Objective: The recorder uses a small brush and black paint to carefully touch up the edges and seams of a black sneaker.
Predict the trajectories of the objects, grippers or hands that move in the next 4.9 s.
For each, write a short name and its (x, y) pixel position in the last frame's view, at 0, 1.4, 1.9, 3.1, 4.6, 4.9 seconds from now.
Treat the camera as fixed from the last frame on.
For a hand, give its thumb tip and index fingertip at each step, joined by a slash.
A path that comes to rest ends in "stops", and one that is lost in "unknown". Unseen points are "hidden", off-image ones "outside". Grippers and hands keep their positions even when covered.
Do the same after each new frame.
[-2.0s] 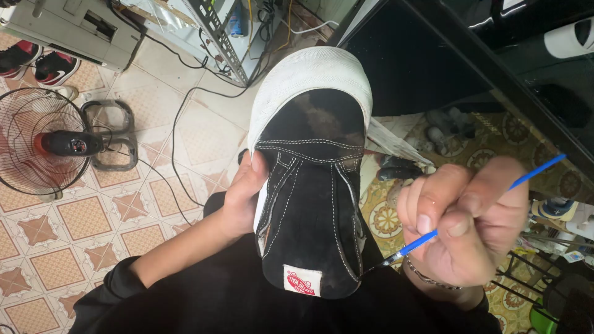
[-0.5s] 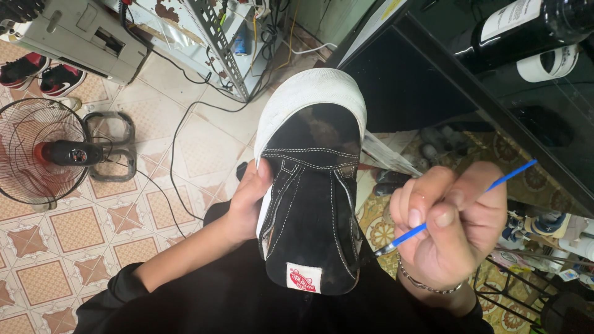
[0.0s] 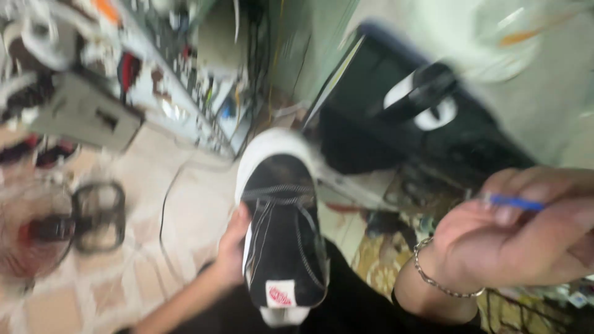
black sneaker with white sole: (280, 223) (279, 219) (274, 211) stops
small blue paintbrush: (515, 202) (526, 111) (428, 281) (386, 291) (388, 287) (389, 298)
right hand: (532, 189)/(542, 179) (538, 133)/(509, 146) (423, 268)/(445, 262) (401, 285)/(424, 279) (390, 274)/(412, 272) (398, 287)/(423, 289)

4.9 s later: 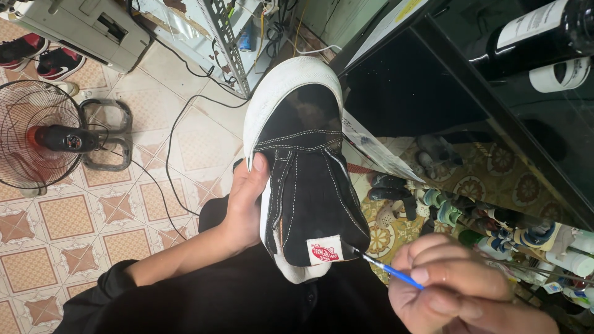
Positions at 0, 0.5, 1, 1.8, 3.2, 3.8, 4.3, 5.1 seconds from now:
black sneaker with white sole: (303, 173) (299, 175) (289, 186) (285, 179) (314, 182) stops
small blue paintbrush: (425, 289) (458, 288) outside outside (424, 206) (422, 209) stops
left hand: (257, 155)/(299, 149) (257, 155)/(300, 150) (248, 159)/(294, 155) (241, 155)/(290, 155) (268, 158)/(309, 146) (269, 155)/(314, 146) stops
right hand: (438, 279)/(471, 289) (442, 281)/(479, 276) outside outside (433, 199)/(440, 192) (426, 199)/(435, 193) (421, 194)/(433, 192) (420, 193)/(431, 194)

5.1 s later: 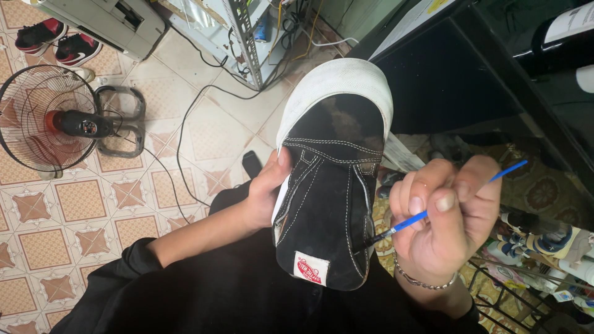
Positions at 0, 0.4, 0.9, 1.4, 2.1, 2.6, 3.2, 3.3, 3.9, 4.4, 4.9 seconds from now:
small blue paintbrush: (440, 208) (443, 210) (456, 208) (461, 215) (463, 214) (463, 213) (463, 209) (463, 211) (460, 205) (474, 206) (475, 217)
right hand: (443, 192)/(454, 194) (446, 193)/(457, 195) (471, 206)/(472, 195) (471, 217)/(483, 199) (469, 218)/(481, 202) (469, 215)/(479, 198) (465, 211)/(480, 193) (467, 214)/(479, 196) (462, 206)/(474, 194) (494, 206)/(498, 197) (468, 208)/(492, 205)

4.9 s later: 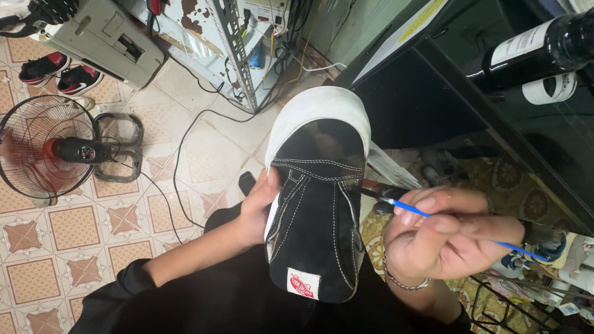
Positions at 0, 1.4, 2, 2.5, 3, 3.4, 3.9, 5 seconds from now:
black sneaker with white sole: (316, 195) (317, 197) (317, 198) (317, 197) (316, 198) (317, 198) (317, 199) (195, 133)
small blue paintbrush: (451, 225) (446, 238) (446, 245) (451, 244) (451, 241) (453, 245) (454, 244) (309, 169)
left hand: (272, 168)/(314, 158) (274, 174)/(313, 162) (272, 172)/(315, 160) (272, 171)/(314, 162) (272, 171)/(315, 162) (273, 173)/(316, 165) (273, 172)/(315, 164) (110, 183)/(162, 131)
right hand: (442, 217)/(466, 214) (433, 224)/(466, 232) (431, 228)/(461, 235) (439, 227)/(467, 233) (434, 229)/(463, 235) (439, 231)/(467, 236) (438, 232)/(468, 236) (287, 170)/(290, 143)

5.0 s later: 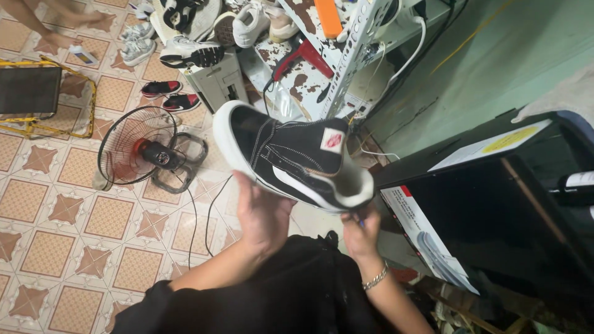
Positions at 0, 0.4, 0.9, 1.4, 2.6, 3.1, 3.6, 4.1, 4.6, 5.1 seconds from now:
black sneaker with white sole: (290, 160) (304, 176) (317, 192) (333, 214) (343, 235) (337, 233) (340, 235) (341, 213) (351, 212) (352, 213)
small blue paintbrush: (360, 223) (373, 223) (393, 261) hidden outside outside outside (445, 288) (430, 293) (428, 295)
left hand: (234, 171)/(275, 149) (223, 169)/(279, 159) (262, 162)/(309, 161) (291, 166)/(344, 182) (307, 179)/(355, 197) (305, 180)/(350, 198) (311, 180)/(354, 201) (297, 174)/(345, 178) (298, 171)/(344, 172) (299, 172)/(345, 171)
right hand: (342, 216)/(349, 195) (366, 221)/(374, 185) (352, 280)/(396, 232) unknown

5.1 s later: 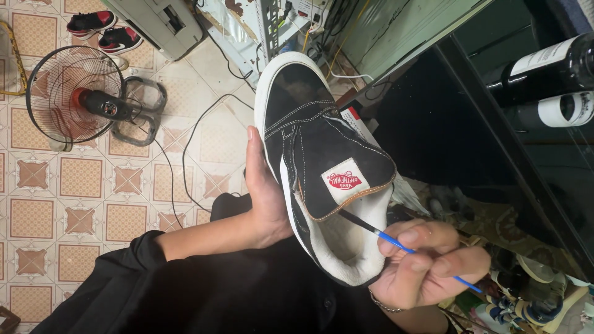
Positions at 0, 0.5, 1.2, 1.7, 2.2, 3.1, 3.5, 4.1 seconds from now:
small blue paintbrush: (410, 251) (421, 247) (420, 249) (413, 258) (418, 260) (411, 271) stops
left hand: (251, 128)/(309, 119) (250, 129)/(310, 120) (248, 129)/(309, 119) (247, 130)/(303, 119) (246, 130)/(303, 117) (243, 131)/(299, 116) stops
right hand: (417, 250)/(445, 251) (426, 251)/(452, 251) (424, 251)/(448, 253) (420, 257)/(442, 260) (422, 258)/(446, 266) (409, 265)/(438, 276) (408, 265)/(436, 278) (407, 260)/(434, 276)

